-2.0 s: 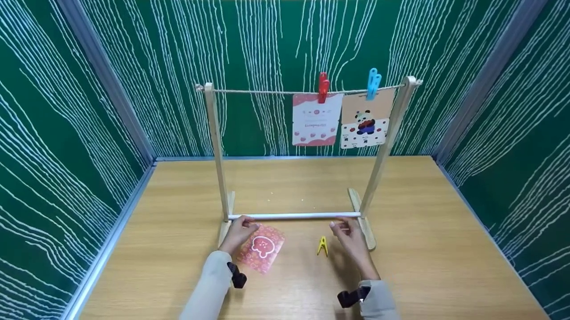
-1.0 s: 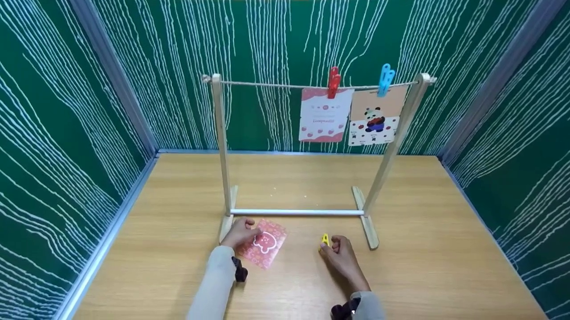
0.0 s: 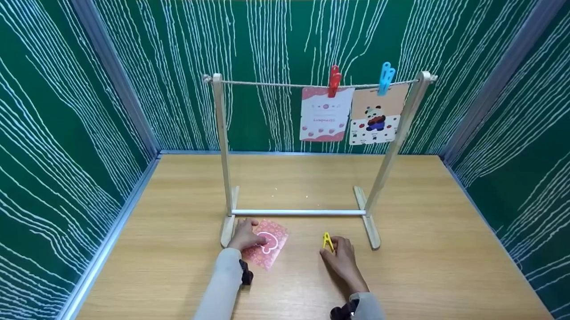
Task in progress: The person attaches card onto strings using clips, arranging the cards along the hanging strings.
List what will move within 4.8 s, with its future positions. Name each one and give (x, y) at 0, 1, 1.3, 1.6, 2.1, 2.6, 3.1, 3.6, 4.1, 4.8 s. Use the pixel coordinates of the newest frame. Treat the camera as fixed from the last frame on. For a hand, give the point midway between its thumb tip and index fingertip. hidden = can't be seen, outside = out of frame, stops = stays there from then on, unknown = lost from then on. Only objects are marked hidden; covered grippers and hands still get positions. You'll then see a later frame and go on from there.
red card with white bear outline: (265, 243) (265, 242) (265, 242) (264, 242) (264, 241) (260, 237) (260, 230) (264, 218) (263, 197) (260, 171)
yellow clothespin: (327, 241) (325, 240) (324, 241) (326, 242) (328, 242) (326, 243) (325, 238) (323, 228) (318, 212) (311, 173)
left hand: (273, 232) (272, 236) (272, 236) (272, 235) (272, 236) (268, 225) (264, 223) (265, 213) (266, 193) (262, 166)
right hand: (337, 243) (337, 244) (336, 245) (339, 246) (340, 244) (340, 238) (339, 230) (335, 217) (328, 203) (323, 165)

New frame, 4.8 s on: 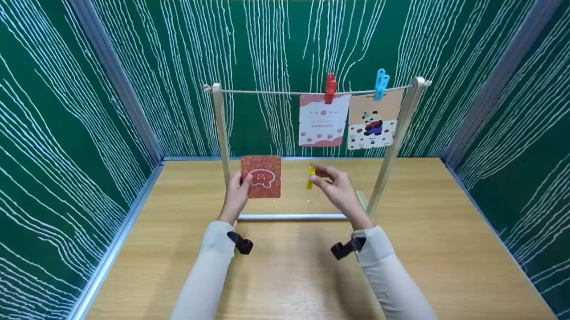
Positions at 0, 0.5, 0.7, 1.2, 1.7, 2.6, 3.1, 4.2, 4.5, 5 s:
red card with white bear outline: (261, 177) (263, 160) (264, 153) (267, 137) (269, 127) (267, 121) (265, 120) (266, 124) stops
yellow clothespin: (311, 178) (307, 154) (305, 146) (296, 122) (295, 98) (287, 86) (276, 88) (270, 96) stops
left hand: (263, 171) (264, 154) (265, 146) (268, 130) (270, 120) (267, 115) (266, 113) (267, 117) stops
right hand: (322, 169) (319, 146) (317, 139) (313, 116) (311, 93) (302, 80) (290, 80) (281, 83) stops

